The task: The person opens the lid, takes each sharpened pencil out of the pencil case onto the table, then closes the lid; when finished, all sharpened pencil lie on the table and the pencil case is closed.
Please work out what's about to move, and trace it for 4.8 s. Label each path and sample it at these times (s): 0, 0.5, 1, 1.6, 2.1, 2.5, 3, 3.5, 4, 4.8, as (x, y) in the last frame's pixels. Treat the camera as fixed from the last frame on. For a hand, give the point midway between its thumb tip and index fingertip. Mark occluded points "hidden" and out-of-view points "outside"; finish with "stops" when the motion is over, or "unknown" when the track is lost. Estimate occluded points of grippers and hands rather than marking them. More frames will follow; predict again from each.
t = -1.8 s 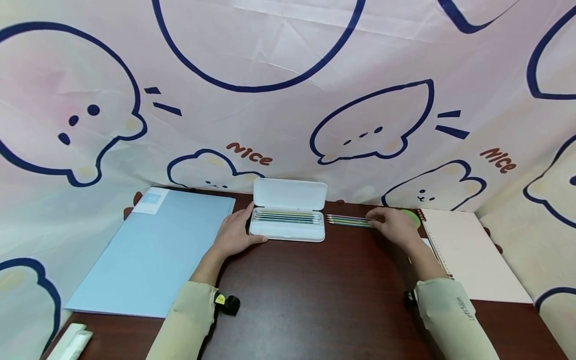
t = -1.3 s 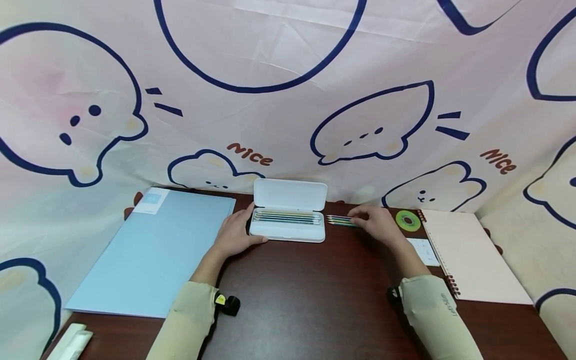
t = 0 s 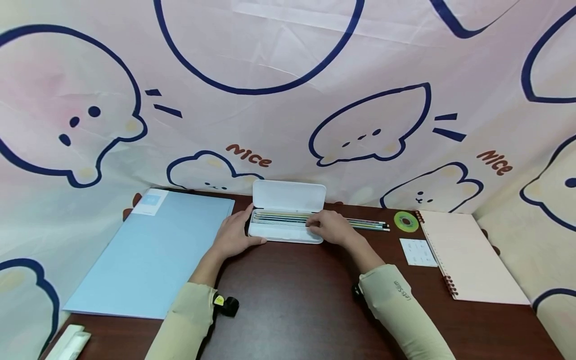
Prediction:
light teal pencil: (283, 222) (283, 222) (284, 222) (289, 219) (311, 214) (335, 215) (354, 220) (358, 228) stops
right hand: (301, 228) (304, 229) (305, 229) (305, 225) (328, 221) (351, 223) (367, 228) (377, 233) stops

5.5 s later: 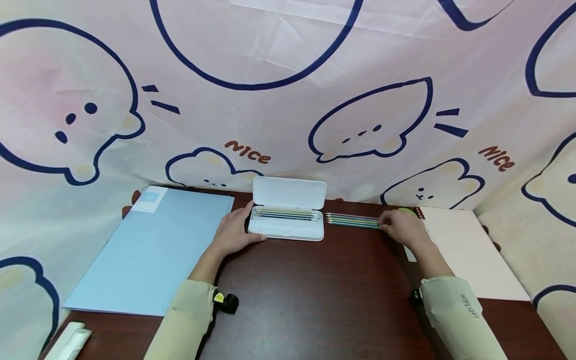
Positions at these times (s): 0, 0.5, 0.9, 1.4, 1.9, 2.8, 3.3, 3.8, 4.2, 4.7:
dark blue pencil: (284, 216) (284, 216) (284, 216) (284, 216) (284, 216) (286, 217) (288, 220) (303, 215) (323, 214) (349, 219)
right hand: (375, 226) (360, 220) (342, 214) (320, 211) (307, 216) (303, 222) (303, 221) (319, 215) (337, 216) (362, 221)

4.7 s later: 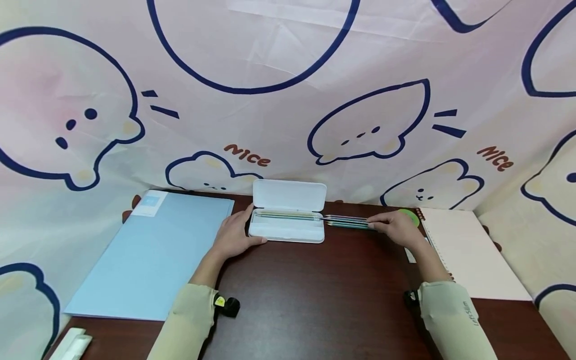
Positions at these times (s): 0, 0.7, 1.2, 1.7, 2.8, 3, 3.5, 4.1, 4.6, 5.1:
dark blue pencil: (349, 221) (359, 230) stops
right hand: (362, 223) (377, 230) (376, 230) (377, 231) (366, 221) (355, 218) (322, 215) (302, 216) (301, 222) (302, 222)

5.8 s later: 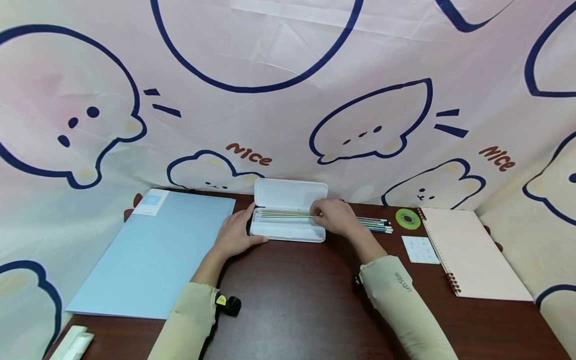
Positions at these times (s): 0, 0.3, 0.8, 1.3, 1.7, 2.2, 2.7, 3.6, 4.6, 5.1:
green pencil: (290, 216) (300, 209) (328, 213) (353, 219) (362, 225) (364, 230) stops
right hand: (307, 217) (321, 214) (346, 217) (369, 223) (381, 229) (384, 234) (379, 233) (372, 227) (309, 218) (295, 227)

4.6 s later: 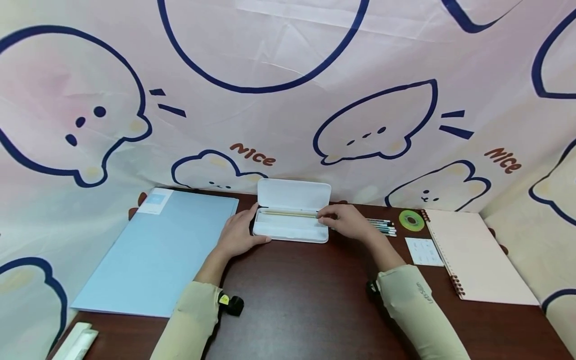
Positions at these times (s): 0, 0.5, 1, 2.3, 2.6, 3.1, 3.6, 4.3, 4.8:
yellow pencil: (292, 213) (292, 213) (292, 213) (292, 219) (292, 219) (300, 212) (338, 213) (362, 227) (363, 234)
right hand: (312, 219) (298, 228) (300, 217) (306, 220) (306, 221) (315, 213) (354, 217) (384, 232) (382, 236)

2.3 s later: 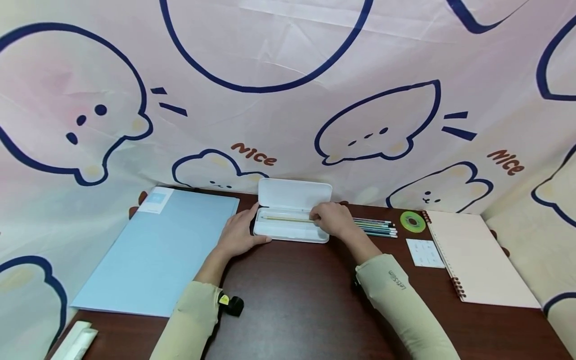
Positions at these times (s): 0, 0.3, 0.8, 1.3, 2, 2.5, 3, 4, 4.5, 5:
yellow pencil: (292, 219) (292, 219) (301, 212) (339, 213) (363, 228) (364, 235) stops
right hand: (306, 220) (307, 221) (316, 214) (355, 218) (385, 233) (383, 237) (378, 238) (380, 236) (362, 222) (334, 205)

